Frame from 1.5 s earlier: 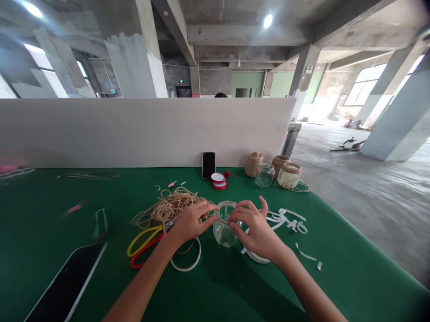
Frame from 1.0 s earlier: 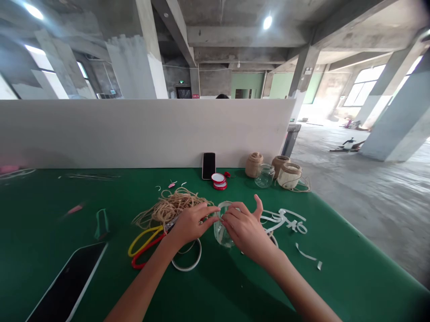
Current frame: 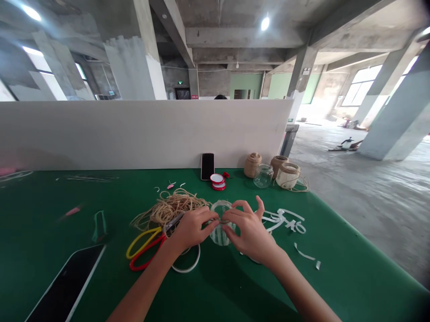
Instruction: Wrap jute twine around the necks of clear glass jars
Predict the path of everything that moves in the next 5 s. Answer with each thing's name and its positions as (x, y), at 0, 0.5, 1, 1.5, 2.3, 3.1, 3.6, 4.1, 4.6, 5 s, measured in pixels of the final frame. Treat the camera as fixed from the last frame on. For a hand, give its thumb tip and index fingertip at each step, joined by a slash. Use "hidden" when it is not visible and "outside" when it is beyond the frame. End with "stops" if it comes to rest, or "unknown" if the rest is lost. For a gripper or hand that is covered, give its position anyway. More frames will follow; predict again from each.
left hand: (217, 221)/(220, 220) (212, 221)/(217, 209) (214, 218)/(216, 212) (214, 220)/(216, 209) (216, 219)/(218, 215) (215, 219)/(218, 213) (217, 220)/(218, 214) (214, 219)/(217, 208) (216, 219)/(216, 212) (213, 218)/(216, 207)
right hand: (228, 223)/(223, 225) (237, 220)/(228, 224) (234, 223)/(229, 225) (229, 220)/(224, 225) (225, 221)/(223, 223) (235, 218)/(228, 222) (229, 220)/(222, 222) (236, 219)/(227, 223) (226, 222)/(220, 222) (237, 219)/(229, 222)

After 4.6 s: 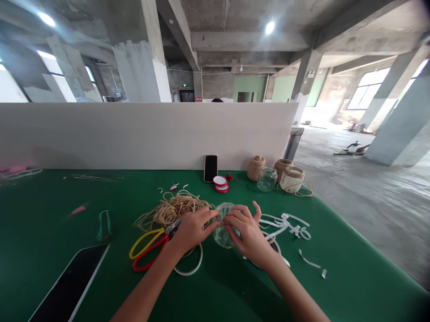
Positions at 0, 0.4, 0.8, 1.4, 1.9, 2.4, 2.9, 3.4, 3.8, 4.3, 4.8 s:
clear glass jar: (225, 226) (227, 226) (227, 226) (226, 225) (225, 225) (224, 226) (225, 227) (226, 226) (240, 226) (234, 223) (236, 231)
loose bundle of jute twine: (175, 210) (175, 210) (175, 210) (174, 210) (174, 211) (174, 211) (174, 210) (175, 212) (179, 215) (187, 223) (186, 219)
left hand: (219, 222)/(220, 215) (216, 221)/(219, 210) (216, 218)/(220, 210) (220, 223)/(222, 213) (220, 222)/(221, 219) (221, 224)/(221, 211) (217, 221)/(220, 212) (220, 225)/(221, 209) (198, 210)/(201, 213) (195, 158)/(202, 158) (181, 204)/(188, 199)
right hand: (230, 225)/(223, 226) (241, 223)/(233, 226) (241, 222)/(234, 226) (235, 224)/(228, 226) (234, 225)/(229, 223) (235, 224)/(228, 225) (240, 224)/(233, 226) (231, 221)/(226, 224) (250, 210)/(246, 211) (249, 211)/(244, 212) (244, 224)/(237, 226)

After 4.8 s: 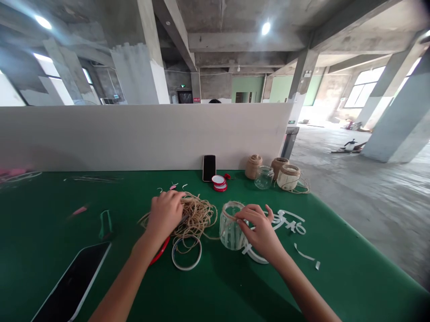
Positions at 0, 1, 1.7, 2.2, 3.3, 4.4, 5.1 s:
clear glass jar: (233, 226) (225, 227) (223, 228) (226, 228) (224, 228) (221, 225) (220, 226)
loose bundle of jute twine: (185, 216) (178, 212) (177, 213) stops
left hand: (180, 202)/(187, 197) (216, 226)/(220, 223) (215, 226)/(220, 220) (219, 226)/(224, 220) (216, 224)/(222, 217) (214, 222)/(219, 213) (212, 222)/(217, 210)
right hand: (241, 220)/(234, 222) (234, 224)/(226, 228) (225, 226)/(222, 227) (239, 224)/(230, 227) (234, 226)/(230, 230) (237, 220)/(229, 224) (224, 223)/(220, 226)

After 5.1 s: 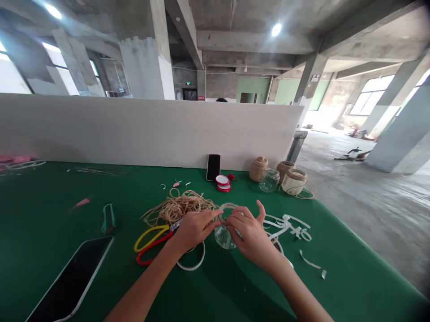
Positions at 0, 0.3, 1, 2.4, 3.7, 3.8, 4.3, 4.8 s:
right hand: (232, 225)/(227, 228) (243, 225)/(234, 229) (232, 226)/(231, 226) (235, 222)/(229, 225) (245, 222)/(235, 227) (247, 223)/(238, 228) (238, 225)/(234, 225) (235, 224)/(232, 230)

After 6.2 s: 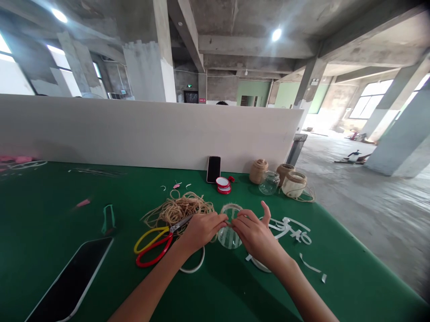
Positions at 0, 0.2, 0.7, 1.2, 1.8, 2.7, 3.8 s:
left hand: (225, 223)/(228, 219) (224, 223)/(228, 219) (224, 224)/(226, 211) stops
right hand: (239, 225)/(233, 229) (240, 224)/(234, 229) (236, 225)/(230, 228) (247, 226)/(237, 228) (238, 226)/(229, 229) (231, 226)/(225, 227) (253, 230)/(240, 231)

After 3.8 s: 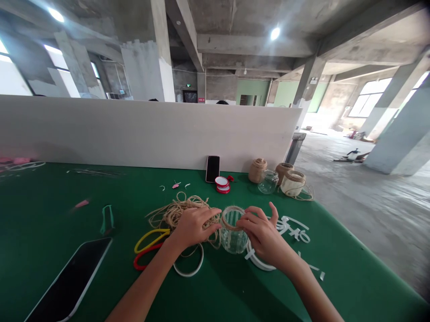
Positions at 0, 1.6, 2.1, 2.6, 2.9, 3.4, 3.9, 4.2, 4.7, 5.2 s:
clear glass jar: (234, 230) (236, 231) (240, 225) (256, 218) (262, 212) (275, 216) (281, 222) (275, 224) (248, 224) (232, 228)
loose bundle of jute twine: (183, 215) (192, 224) (192, 194) (158, 191) (167, 201) (157, 206) (162, 202) (158, 210) (163, 227) (158, 225)
left hand: (220, 225)/(222, 211) (194, 220)/(196, 210) (175, 183)/(177, 180) (142, 171)/(138, 169) (164, 190)/(163, 179) (195, 209)/(200, 212) (155, 152)/(161, 152) (162, 133)/(169, 136) (143, 182)/(143, 177) (225, 233)/(224, 233)
right hand: (252, 229)/(238, 230) (246, 225)/(241, 232) (251, 219)/(244, 223) (267, 213)/(262, 213) (270, 207)/(265, 209) (288, 211)/(282, 211) (293, 217)/(288, 216) (285, 219)/(278, 219) (259, 217)/(250, 219) (241, 223)/(232, 227)

